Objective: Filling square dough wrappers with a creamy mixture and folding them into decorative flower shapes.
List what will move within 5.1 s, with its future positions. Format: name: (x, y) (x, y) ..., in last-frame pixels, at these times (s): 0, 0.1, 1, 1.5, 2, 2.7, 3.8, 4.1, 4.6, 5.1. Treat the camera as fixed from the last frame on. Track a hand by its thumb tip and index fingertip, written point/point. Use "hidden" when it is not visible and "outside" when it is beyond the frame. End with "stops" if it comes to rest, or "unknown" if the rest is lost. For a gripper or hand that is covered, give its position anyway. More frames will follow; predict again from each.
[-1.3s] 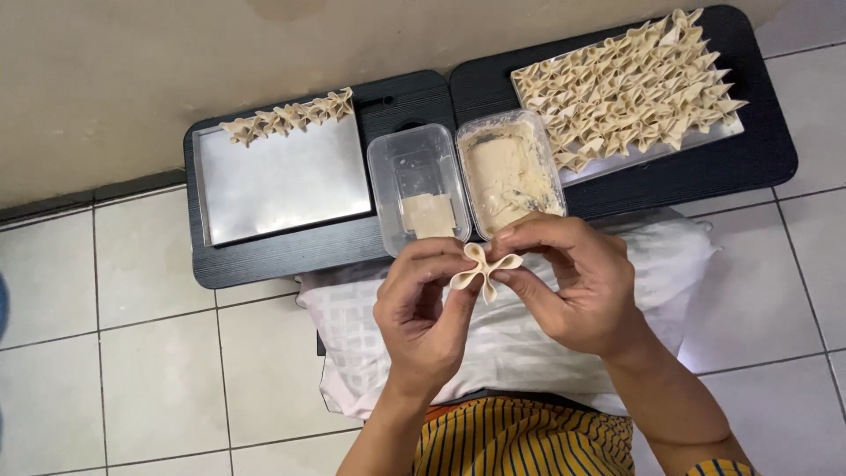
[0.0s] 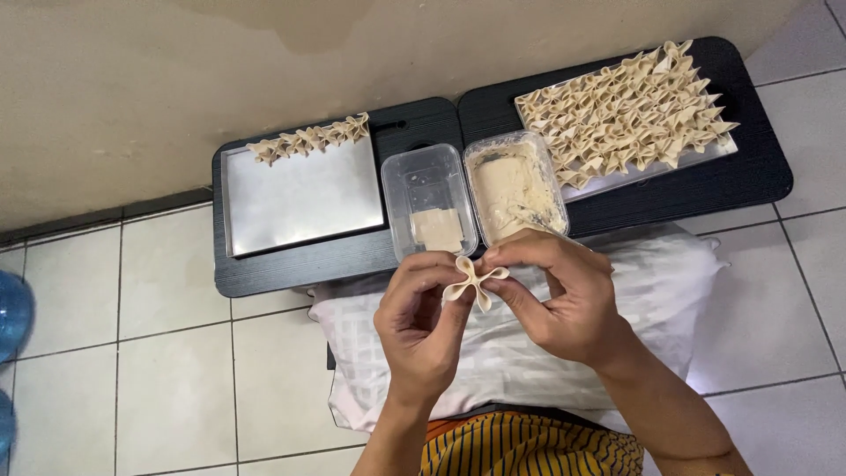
flower-shaped dough dumpling: (475, 280) (474, 280) (477, 266) (478, 269) (473, 274) (462, 265) (383, 217) (383, 226) (382, 230) (371, 232)
left hand: (473, 293)/(467, 281) (472, 293)/(466, 280) (484, 294)/(470, 264) (477, 283)/(470, 268) (474, 289)/(462, 273) (455, 269)/(461, 259) (381, 235)/(362, 213) (378, 234)/(374, 225) (377, 237)/(374, 232) (365, 237)/(362, 234)
right hand: (486, 288)/(493, 261) (484, 286)/(494, 261) (490, 269)/(500, 248) (490, 277)/(503, 254) (486, 278)/(496, 255) (466, 250)/(455, 241) (401, 203)/(393, 200) (402, 216)/(395, 214) (397, 221)/(390, 219) (390, 226)/(383, 222)

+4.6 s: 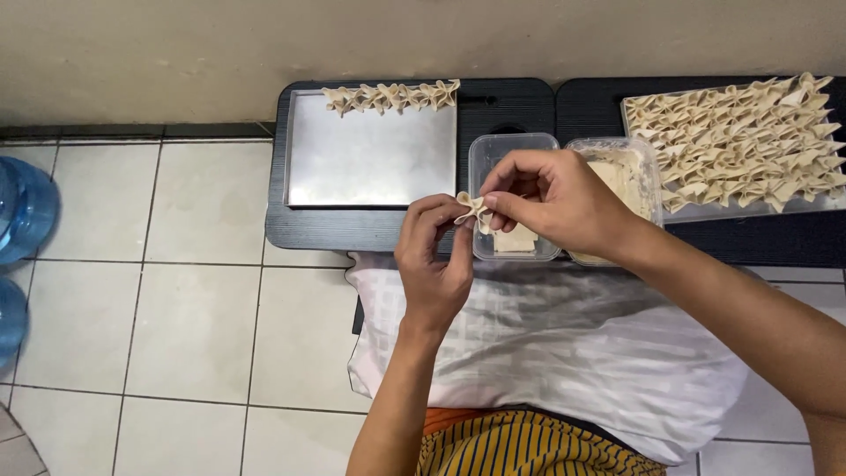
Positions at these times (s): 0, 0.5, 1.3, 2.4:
flower-shaped dough dumpling: (475, 209) (464, 208) (397, 201) (319, 105)
left hand: (469, 215)/(468, 209) (459, 213)/(457, 209) (415, 208)/(394, 195) (328, 113)/(321, 106)
right hand: (493, 202)/(484, 199) (484, 206)/(476, 200) (416, 204)/(414, 193) (720, 309)/(684, 296)

